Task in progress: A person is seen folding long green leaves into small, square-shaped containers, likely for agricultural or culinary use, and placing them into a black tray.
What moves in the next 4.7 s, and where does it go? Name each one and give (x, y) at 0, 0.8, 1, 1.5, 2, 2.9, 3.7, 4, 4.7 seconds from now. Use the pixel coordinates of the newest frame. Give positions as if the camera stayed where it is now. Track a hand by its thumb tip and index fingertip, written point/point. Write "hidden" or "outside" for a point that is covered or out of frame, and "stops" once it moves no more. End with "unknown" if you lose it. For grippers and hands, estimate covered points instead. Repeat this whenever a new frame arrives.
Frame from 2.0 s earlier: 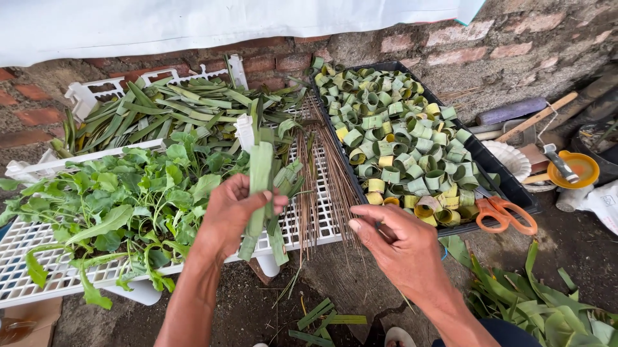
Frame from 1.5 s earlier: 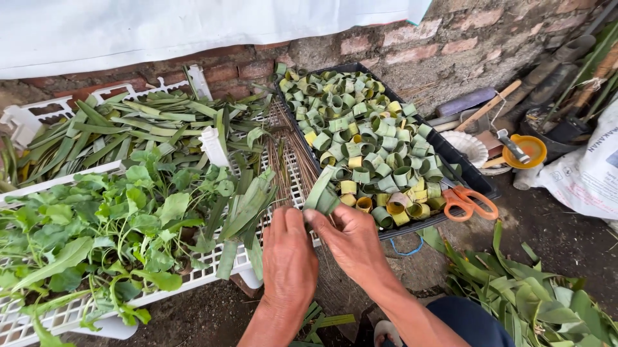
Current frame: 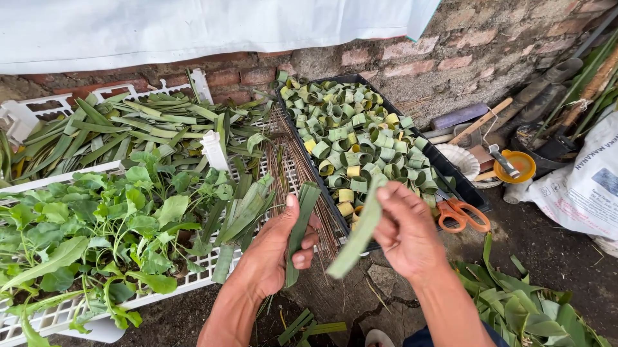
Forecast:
bunch of green leaf strips: (301, 231) (336, 223) (328, 220) (305, 230) (327, 250) (328, 245) (280, 213) (301, 223) (296, 216)
left hand: (291, 200)/(318, 228) (353, 247)/(340, 223) (334, 231)/(339, 229) (323, 221)/(327, 222) (347, 250)/(332, 230) (339, 243)/(346, 242) (291, 205)/(302, 201) (316, 224)/(323, 215) (327, 226)/(327, 234)
right hand: (380, 197)/(375, 198) (340, 209)/(342, 210) (341, 210)/(336, 210) (339, 218)/(334, 210) (338, 224)/(328, 217) (349, 209)/(341, 187) (310, 279)/(307, 277) (348, 226)/(344, 209) (349, 217)/(344, 193)

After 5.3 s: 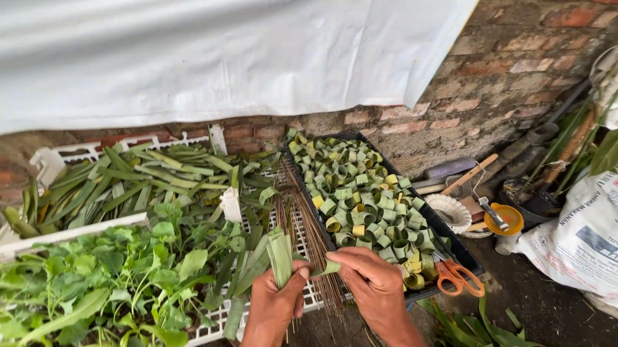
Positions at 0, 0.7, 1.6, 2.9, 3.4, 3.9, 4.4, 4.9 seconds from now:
bunch of green leaf strips: (280, 260) (292, 276) (284, 274) (309, 289) (285, 275) (286, 283) (287, 289) (288, 271)
green leaf strip: (326, 267) (322, 285) (318, 286) hidden (319, 270) (322, 280) (322, 290) (324, 277)
left hand: (306, 269)/(313, 266) (316, 285)/(322, 273) (318, 288)/(316, 288) (313, 291)/(324, 283) (317, 285)/(318, 270) (321, 288)/(321, 285) (319, 294)/(317, 293) (325, 290)/(330, 285)
right hand: (339, 271)/(332, 254) (330, 286)/(322, 272) (329, 287)/(324, 278) (329, 292)/(322, 280) (332, 288)/(324, 271) (342, 291)/(328, 277) (340, 299)/(324, 288) (337, 288)/(331, 282)

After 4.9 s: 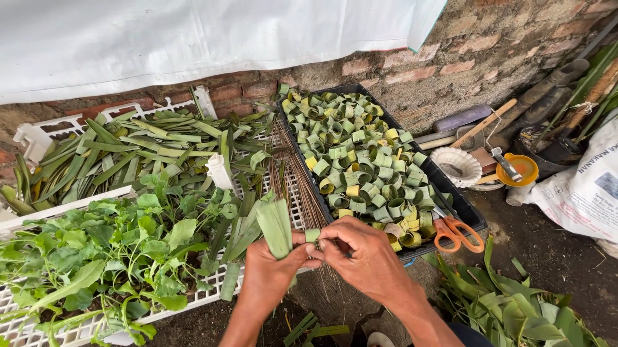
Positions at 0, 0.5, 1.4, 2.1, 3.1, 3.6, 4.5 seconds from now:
bunch of green leaf strips: (275, 231) (307, 246) (369, 258) (317, 178) (314, 242) (312, 254) (312, 255)
green leaf strip: (312, 235) (323, 229) (385, 221) hidden hidden hidden hidden
green leaf strip: hidden hidden hidden hidden (338, 253) (349, 244) (352, 244)
left hand: (314, 248)/(318, 243) (316, 245)/(319, 239) (372, 239)/(383, 227) (337, 168)/(339, 161) (337, 241)/(341, 250) (325, 238)/(338, 240) (342, 256)/(332, 250)
right hand: (326, 246)/(319, 240) (336, 243)/(330, 234) (399, 227)/(391, 225) (453, 217)/(438, 209) (371, 233)/(362, 216) (366, 226)/(359, 208) (367, 234)/(361, 217)

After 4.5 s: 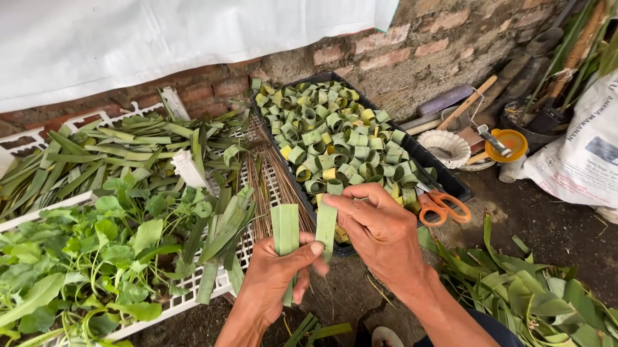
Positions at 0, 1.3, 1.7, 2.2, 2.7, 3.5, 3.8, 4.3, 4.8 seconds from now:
bunch of green leaf strips: (286, 246) (264, 234) (253, 232) (241, 229) (260, 238) (245, 231) (251, 244) (260, 253) (275, 243)
green leaf strip: (325, 227) (306, 241) (294, 237) (287, 225) (293, 223) (289, 225) (292, 234) (300, 247) (300, 229)
thin palm rib stick: hidden (361, 287) (352, 261) (346, 269) (344, 271) (341, 275) (349, 277) (362, 280) (383, 279)
left hand: (318, 243)/(308, 239) (307, 241)/(303, 244) (294, 240)/(286, 237) (285, 232)/(284, 223) (294, 240)/(293, 238) (287, 237)/(286, 225) (294, 243)/(289, 236) (297, 250)/(297, 250) (301, 247)/(303, 239)
right hand: (339, 215)/(328, 195) (314, 236)/(312, 231) (312, 234)/(305, 217) (311, 245)/(299, 231) (307, 243)/(297, 230) (305, 241)/(299, 227) (316, 240)/(299, 232) (317, 251)/(300, 243) (315, 243)/(312, 242)

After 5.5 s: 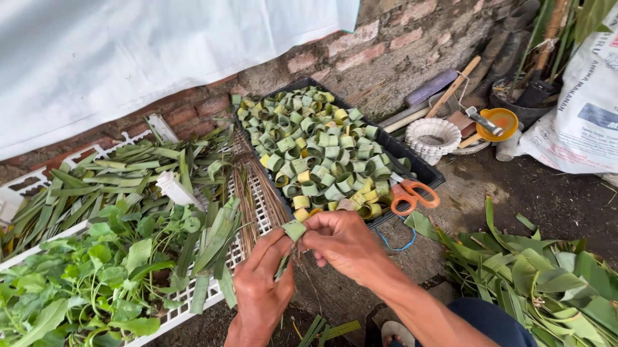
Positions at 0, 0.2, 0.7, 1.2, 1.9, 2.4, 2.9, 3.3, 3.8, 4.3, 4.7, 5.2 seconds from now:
bunch of green leaf strips: (283, 265) (269, 226) (248, 154) (263, 232) (233, 239) (234, 238) (243, 234) (239, 235) (219, 232) (221, 232) (217, 233) (209, 235)
green leaf strip: (294, 229) (293, 206) hidden hidden hidden hidden hidden hidden hidden hidden hidden hidden
green leaf strip: hidden hidden hidden hidden (261, 227) (278, 222) (280, 225) (277, 224) (253, 214) (253, 215) (250, 217) (245, 223)
thin palm rib stick: (375, 264) (383, 263) (363, 213) (350, 235) (332, 266) (334, 270) (335, 272) (335, 271) (333, 271) (332, 271) (328, 273) (334, 274)
left hand: (288, 248)/(289, 233) (289, 216)/(290, 216) (269, 146)/(280, 147) (277, 234)/(283, 228) (257, 232)/(267, 228) (251, 227)/(270, 230) (281, 240)/(279, 242) (277, 239)/(275, 241) (260, 230)/(257, 233) (262, 231)/(257, 233) (255, 227)/(253, 227) (249, 229)/(246, 231)
right hand: (306, 239)/(302, 241) (345, 195)/(339, 192) (354, 176)/(349, 177) (297, 198)/(302, 183) (284, 206)/(287, 178) (282, 208)/(286, 218) (282, 218)/(285, 228) (279, 222)/(287, 236) (271, 245)/(272, 248) (269, 249)/(276, 257) (270, 246)/(276, 258) (276, 253)/(276, 259)

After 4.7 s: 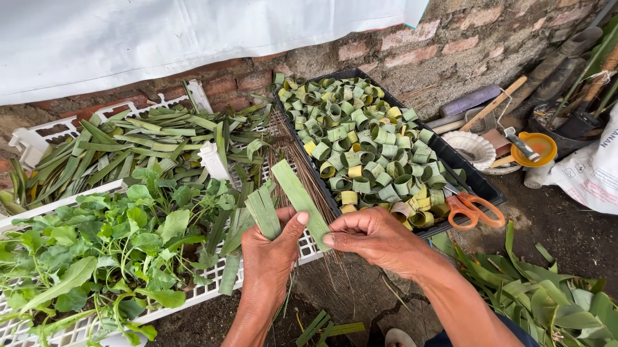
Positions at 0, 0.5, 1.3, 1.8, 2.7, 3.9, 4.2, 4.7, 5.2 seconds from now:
bunch of green leaf strips: (264, 216) (255, 217) (279, 230) (280, 229) (292, 237) (261, 233) (269, 232) (280, 230) (271, 231)
green leaf strip: (302, 205) (295, 210) (317, 250) (332, 261) (341, 241) (318, 232) (323, 236) (323, 233) (317, 242)
thin palm rib stick: (383, 278) (386, 280) (387, 279) (385, 277) (370, 277) (367, 279) stops
left hand: (304, 216)/(301, 216) (297, 217)/(293, 218) (319, 234)/(318, 246) (325, 238)/(312, 251) (340, 256)/(332, 249) (301, 227)/(315, 218) (312, 230)/(322, 228) (325, 241)/(325, 235) (317, 247)/(310, 244)
right hand: (323, 240)/(325, 252) (325, 248)/(322, 253) (355, 216)/(355, 189) (343, 211)/(329, 211) (359, 202)/(348, 195) (330, 231)/(325, 204) (324, 232)/(324, 224) (327, 232)/(329, 223) (336, 233)/(317, 231)

